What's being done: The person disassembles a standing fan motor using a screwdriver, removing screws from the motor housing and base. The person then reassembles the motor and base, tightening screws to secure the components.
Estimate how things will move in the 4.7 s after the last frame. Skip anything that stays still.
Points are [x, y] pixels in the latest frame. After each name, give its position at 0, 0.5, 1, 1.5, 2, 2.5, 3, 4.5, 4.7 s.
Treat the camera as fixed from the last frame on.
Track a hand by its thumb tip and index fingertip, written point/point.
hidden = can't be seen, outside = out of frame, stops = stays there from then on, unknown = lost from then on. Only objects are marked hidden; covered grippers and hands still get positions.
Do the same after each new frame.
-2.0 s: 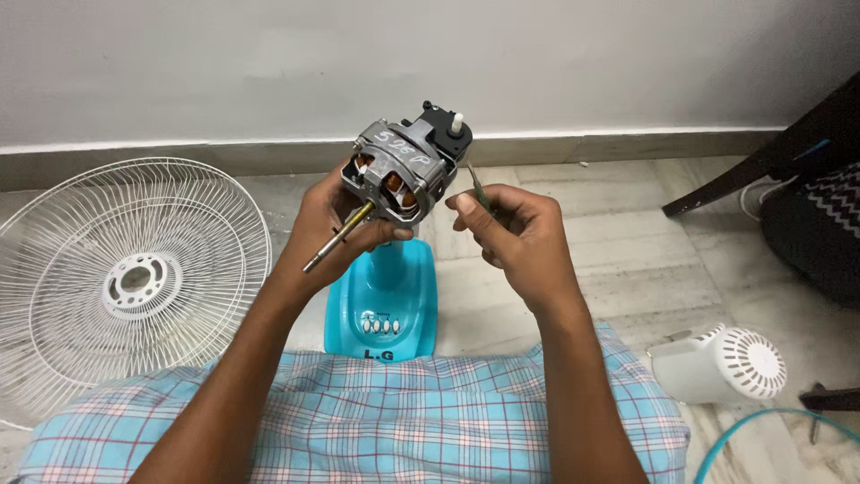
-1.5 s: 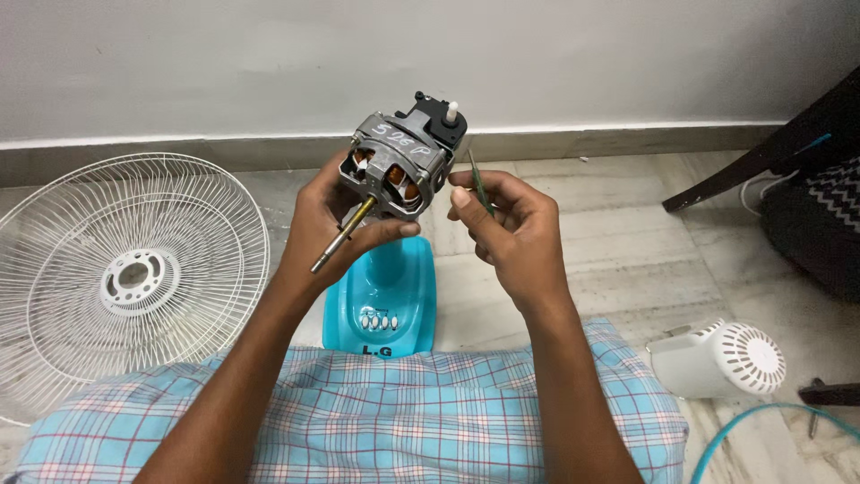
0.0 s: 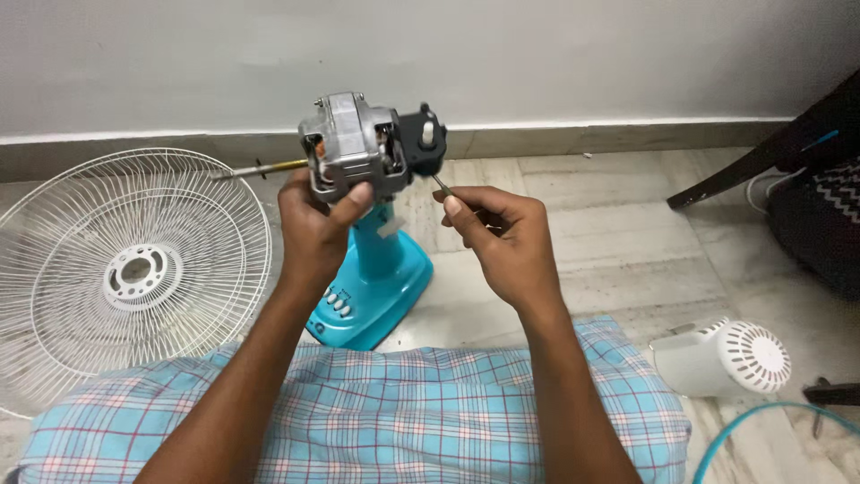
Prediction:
teal table fan with exposed motor: [360, 155] [329, 151] [295, 138] [367, 170] [392, 179] [395, 175] [390, 174] [415, 142] [413, 143]
green-handled screwdriver: [449, 194] [445, 214] [443, 223] [450, 201] [459, 240] [512, 205] [531, 200] [441, 203] [439, 200]
left hand: [366, 185]/[359, 164] [300, 175]/[329, 161] [255, 158]/[292, 136] [341, 203]/[362, 189] [372, 206]/[373, 207] [390, 212]/[380, 192] [397, 211]/[386, 184] [418, 201]/[384, 183] [430, 201]/[385, 169]
right hand: [447, 203]/[441, 193] [430, 221]/[425, 203] [427, 227]/[425, 222] [450, 198]/[427, 193] [458, 206]/[452, 220] [476, 189]/[497, 142] [495, 182]/[486, 187] [435, 201]/[427, 219] [436, 201]/[429, 220]

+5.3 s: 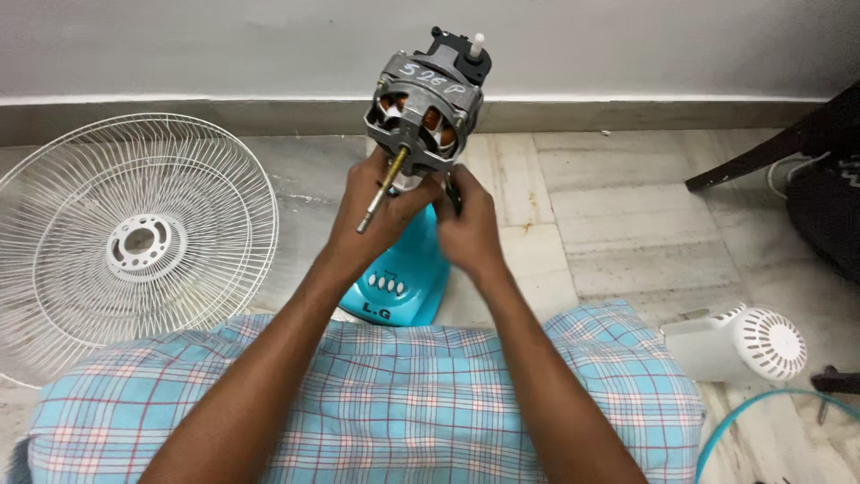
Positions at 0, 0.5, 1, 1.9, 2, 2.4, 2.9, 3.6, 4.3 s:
teal table fan with exposed motor: [425, 116] [421, 119] [418, 122] [421, 117] [419, 117] [418, 118] [419, 118] [407, 127] [405, 121]
left hand: [437, 180]/[426, 160] [438, 180]/[423, 161] [440, 183]/[416, 162] [442, 182]/[414, 166] [441, 182]/[415, 166] [441, 183]/[414, 169] [439, 181]/[416, 162] [428, 191]/[410, 178] [426, 184]/[412, 173]
right hand: [437, 190]/[438, 176] [455, 175]/[440, 199] [439, 197]/[437, 196] [433, 205]/[440, 185] [431, 204]/[437, 180] [435, 193]/[432, 180] [453, 178]/[436, 199] [435, 187]/[436, 178] [426, 197]/[440, 188]

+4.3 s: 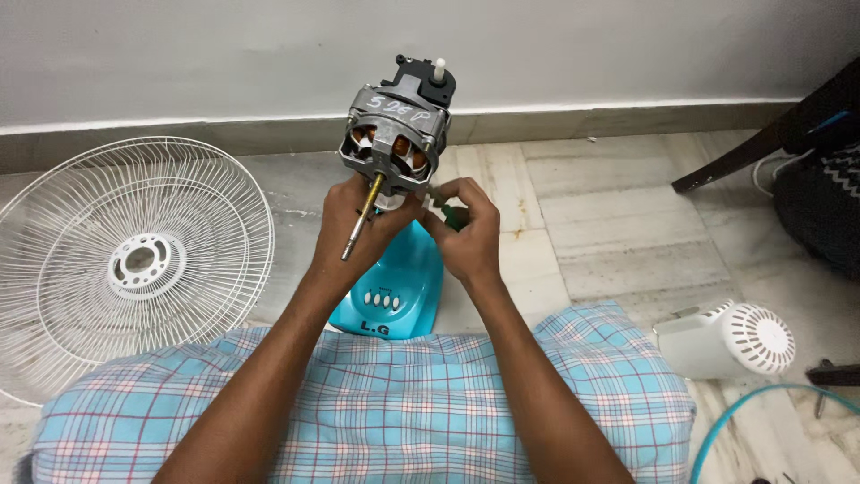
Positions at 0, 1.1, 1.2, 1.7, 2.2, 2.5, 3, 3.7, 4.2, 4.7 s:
green-handled screwdriver: [451, 212] [441, 218] [443, 226] [459, 190] [455, 195] [453, 193] [450, 191] [454, 200] [456, 192] [446, 196]
right hand: [419, 209]/[433, 199] [449, 176]/[434, 233] [452, 176]/[436, 229] [425, 206]/[425, 195] [427, 214]/[427, 197] [436, 188]/[421, 227] [424, 204]/[424, 196] [427, 219]/[427, 199] [428, 200]/[428, 200] [428, 194]/[427, 214]

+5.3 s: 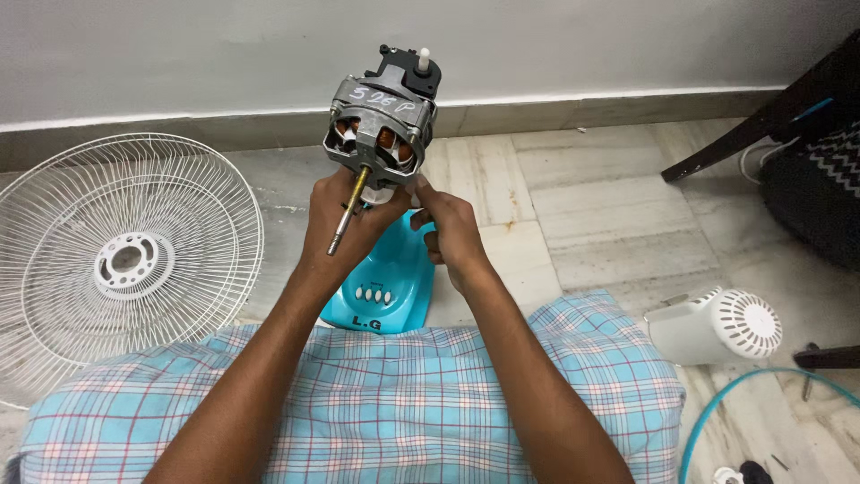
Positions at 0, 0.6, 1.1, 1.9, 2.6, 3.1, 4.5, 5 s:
teal table fan with exposed motor: [380, 129] [381, 129] [380, 133] [376, 171] [373, 189] [367, 203] [412, 264] [412, 264]
green-handled screwdriver: [439, 189] [443, 189] [438, 186] [443, 187] [442, 190] [453, 185] [661, 260] [856, 466]
white plastic wing bolt: [415, 200] [418, 200] [419, 198] [422, 191] [427, 193] [435, 189] [616, 261] [802, 439]
left hand: [409, 190]/[394, 175] [407, 189]/[392, 176] [411, 193]/[396, 179] [397, 216]/[389, 200] [391, 230]/[382, 210] [380, 236]/[352, 189] [653, 256]/[632, 225] [799, 425]/[789, 420]
right hand: [425, 186]/[409, 204] [440, 180]/[422, 200] [412, 208]/[412, 192] [418, 205]/[419, 192] [419, 200]/[420, 192] [425, 193]/[424, 191] [633, 262]/[625, 261] [816, 450]/[808, 435]

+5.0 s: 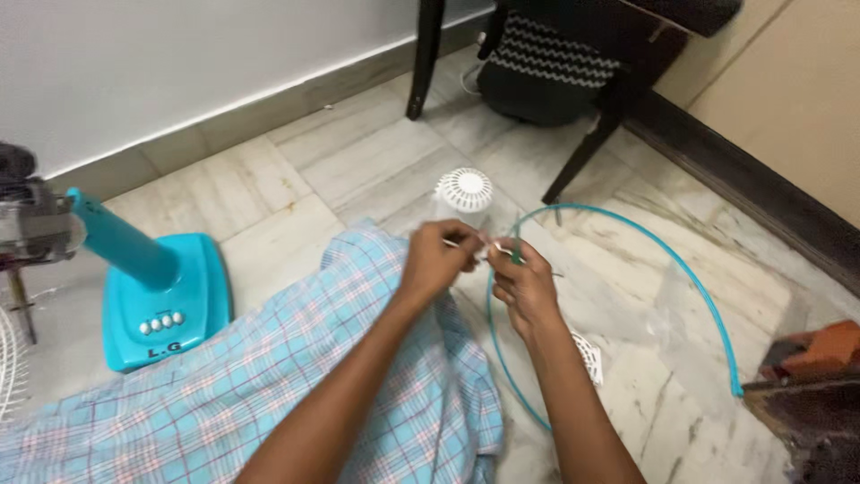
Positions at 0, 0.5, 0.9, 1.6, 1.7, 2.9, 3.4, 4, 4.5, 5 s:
teal table fan with exposed motor: [87, 235] [87, 235] [87, 235] [87, 235] [87, 235] [87, 235] [61, 231] [72, 239] [68, 241] [77, 237]
green-handled screwdriver: [517, 246] [553, 331] [567, 330] [563, 330] [562, 332] [158, 219] [150, 216] [128, 201] stops
white plastic wing bolt: [492, 247] [525, 333] [536, 330] [544, 332] [544, 332] [510, 328] stops
left hand: [479, 238]/[480, 239] [515, 321]/[511, 321] [525, 323]/[527, 324] [520, 322]/[519, 315] [519, 322]/[519, 313] [123, 279]/[63, 262] [86, 233]/[82, 234] [95, 245]/[91, 244] [98, 248]/[88, 246] [92, 244]/[89, 242]
right hand: [491, 249]/[493, 243] [530, 331]/[530, 333] [542, 323]/[541, 331] [534, 334]/[553, 332] [534, 336]/[556, 331] [153, 229]/[157, 234] [132, 220]/[136, 219] [110, 204]/[122, 211] [130, 202]/[106, 195] [128, 197]/[143, 215]

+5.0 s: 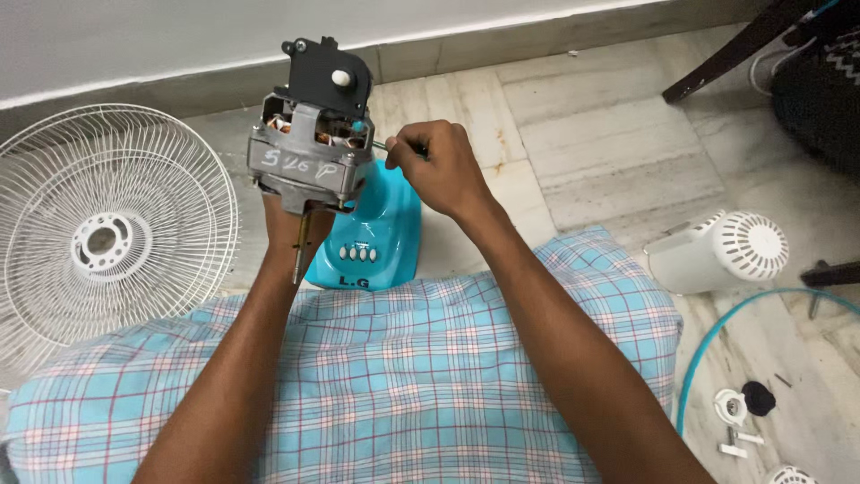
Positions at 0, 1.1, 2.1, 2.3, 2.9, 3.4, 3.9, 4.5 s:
green-handled screwdriver: [394, 149] [402, 152] [402, 155] [406, 154] [412, 153] [417, 152] [426, 140] [412, 158]
left hand: [334, 177]/[332, 173] [327, 181]/[324, 180] [336, 176]/[329, 180] [340, 176]/[331, 180] [338, 172]/[329, 170] [340, 172]/[322, 163] [346, 177]/[324, 159] [358, 186]/[333, 158]
right hand: [391, 144]/[394, 165] [395, 153]/[388, 152] [392, 157]/[390, 143] [398, 155]/[398, 150] [396, 151]/[400, 152] [400, 150]/[400, 148] [418, 152]/[413, 133] [417, 152]/[423, 182]

